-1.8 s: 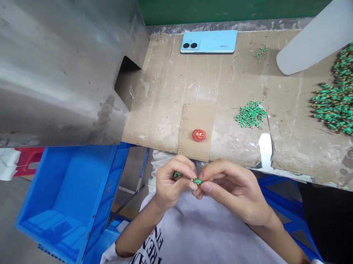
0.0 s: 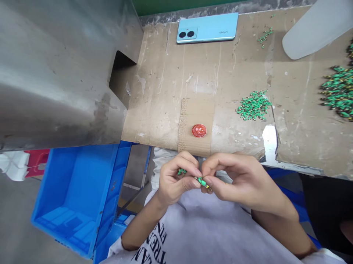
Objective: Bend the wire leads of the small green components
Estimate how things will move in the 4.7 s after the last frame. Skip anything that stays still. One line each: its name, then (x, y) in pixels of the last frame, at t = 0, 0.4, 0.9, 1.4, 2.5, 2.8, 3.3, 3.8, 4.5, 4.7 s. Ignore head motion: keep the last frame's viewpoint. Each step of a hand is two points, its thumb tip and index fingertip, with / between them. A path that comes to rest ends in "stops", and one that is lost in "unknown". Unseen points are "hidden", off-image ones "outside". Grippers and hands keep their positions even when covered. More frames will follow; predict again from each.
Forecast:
small green component: (203, 183) (204, 183) (203, 183) (203, 176) (204, 174) (203, 172) (200, 180) (283, 117) hidden hidden
bunch of green and gold components: (181, 172) (181, 172) (179, 172) (178, 176) (180, 177) (178, 178) (174, 175) (169, 160) (170, 163) (173, 168)
left hand: (200, 187)/(199, 178) (203, 188)/(200, 179) (201, 191)/(197, 182) (215, 194)/(207, 175) (199, 177)/(200, 181) (209, 180)/(202, 168) (211, 183)/(198, 180) (176, 152)/(172, 145) (177, 149)/(181, 140) (182, 152)/(190, 141)
right hand: (201, 180)/(205, 186) (203, 180)/(207, 187) (203, 180)/(203, 183) (208, 183)/(203, 187) (209, 183)/(198, 186) (209, 178)/(204, 178) (205, 182)/(204, 183) (285, 121)/(289, 120) (265, 118)/(263, 122) (269, 123)/(269, 126)

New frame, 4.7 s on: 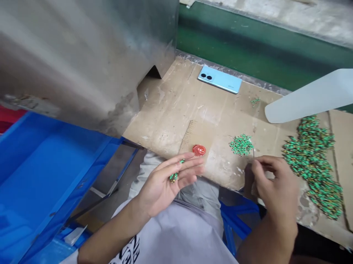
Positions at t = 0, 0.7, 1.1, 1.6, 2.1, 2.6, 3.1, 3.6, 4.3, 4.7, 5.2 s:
bunch of green and gold components: (174, 177) (182, 179) (179, 178) (178, 161) (182, 160) (180, 159) (164, 151) (153, 162) (166, 175) (170, 180) (171, 181)
small green component: hidden hidden (201, 178) (207, 158) (205, 153) (207, 154) (184, 163) (184, 161) (195, 177) (195, 186) (196, 189)
left hand: (185, 164)/(194, 156) (205, 179)/(199, 181) (201, 178)/(200, 179) (188, 160)/(193, 162) (184, 154)/(183, 160) (185, 156)/(183, 155) (166, 151)/(164, 152) (170, 156)/(171, 156) (193, 178)/(189, 176) (197, 187)/(198, 185) (201, 193)/(198, 188)
right hand: (251, 160)/(251, 163) (204, 184)/(198, 182) (203, 181)/(201, 181) (210, 161)/(207, 164) (207, 154)/(206, 157) (209, 155)/(208, 159) (186, 163)/(184, 168) (187, 161)/(184, 164) (196, 176)/(196, 181) (197, 181)/(196, 188) (198, 182)/(197, 190)

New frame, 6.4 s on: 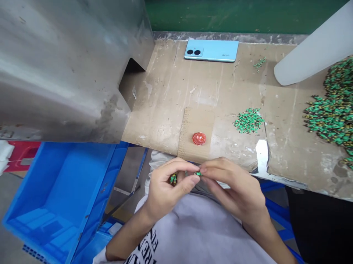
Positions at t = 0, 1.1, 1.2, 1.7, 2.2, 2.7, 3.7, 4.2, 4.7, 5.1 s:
bunch of green and gold components: (173, 179) (174, 179) (173, 183) (177, 179) (181, 173) (184, 167) (185, 171) (185, 173) (181, 172) hidden
left hand: (202, 177)/(200, 172) (198, 176)/(201, 174) (199, 178)/(203, 176) (200, 184)/(195, 185) (188, 158)/(191, 161) (186, 162)/(182, 155) (192, 162)/(196, 167) (208, 173)/(208, 179) (199, 170)/(202, 174) (194, 170)/(202, 171)
right hand: (203, 178)/(199, 178) (206, 181)/(197, 183) (206, 180)/(199, 184) (206, 182)/(201, 189) (315, 129)/(321, 129) (261, 130)/(258, 131) (255, 136)/(253, 139) (212, 175)/(203, 177) (204, 175)/(200, 173) (202, 175)/(201, 177)

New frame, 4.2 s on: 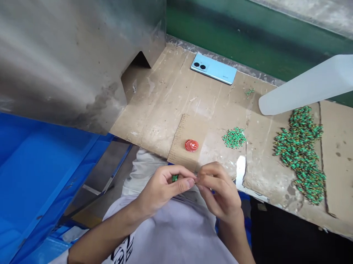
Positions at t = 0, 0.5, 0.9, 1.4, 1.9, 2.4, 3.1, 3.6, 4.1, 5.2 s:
bunch of green and gold components: (175, 177) (171, 176) hidden hidden hidden hidden (171, 161) (167, 156) (159, 155) (158, 168)
small green component: (196, 180) (192, 179) (191, 179) (190, 173) (190, 171) (194, 168) (198, 148) (198, 148) (178, 156) (186, 170)
left hand: (197, 180)/(196, 186) (188, 176)/(191, 181) (183, 175)/(190, 178) (186, 173)/(189, 176) (184, 170)/(188, 174) (186, 169)/(188, 171) (169, 157)/(176, 158) (167, 147)/(168, 152) (157, 149)/(156, 151) (179, 174)/(178, 169)
right hand: (199, 183)/(193, 183) (192, 182)/(190, 179) (191, 181)/(190, 183) (191, 175)/(192, 178) (192, 173)/(189, 173) (199, 166)/(196, 169) (200, 149)/(199, 153) (199, 149)/(199, 153) (181, 159)/(177, 160) (189, 172)/(186, 177)

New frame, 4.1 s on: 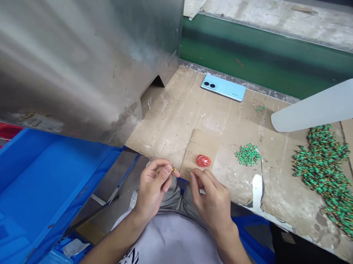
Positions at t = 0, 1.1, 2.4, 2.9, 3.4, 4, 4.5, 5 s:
bunch of green and gold components: (173, 170) (173, 184) hidden hidden hidden hidden hidden hidden
small green component: (191, 171) (201, 188) (201, 203) (202, 204) (207, 210) (208, 209) (208, 208) (211, 203)
left hand: (173, 164)/(170, 165) (194, 192)/(192, 186) (205, 205)/(202, 201) (203, 208)/(201, 203) (214, 218)/(210, 209) (202, 209)/(214, 209) (198, 205)/(211, 210) (203, 203)/(212, 203)
right hand: (194, 175)/(190, 175) (204, 190)/(202, 195) (202, 198)/(203, 206) (200, 212)/(205, 203) (209, 214)/(206, 214) (215, 216)/(207, 220) (210, 212)/(209, 215) (212, 208)/(215, 207)

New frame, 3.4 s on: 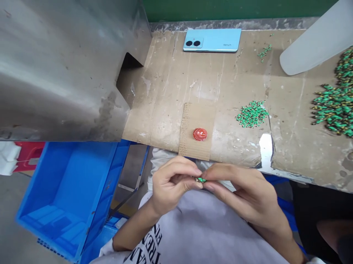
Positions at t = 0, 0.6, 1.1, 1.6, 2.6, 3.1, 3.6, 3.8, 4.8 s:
bunch of green and gold components: hidden hidden hidden hidden (189, 165) (183, 160) (183, 163) (187, 165) hidden
small green component: (201, 180) (203, 179) (204, 178) (206, 172) hidden hidden hidden hidden hidden
left hand: (208, 186)/(203, 178) (198, 179)/(207, 178) (195, 176)/(206, 179) (200, 174)/(206, 172) (202, 166)/(197, 137) (191, 160)/(190, 151) (191, 165)/(197, 155) (197, 168)/(196, 161) (200, 168)/(205, 171)
right hand: (205, 183)/(200, 184) (212, 184)/(202, 188) (208, 181)/(202, 184) (209, 177)/(208, 176) (270, 133)/(271, 137) (258, 128)/(255, 129) (259, 125)/(260, 128) (279, 125)/(277, 127) (206, 168)/(201, 170)

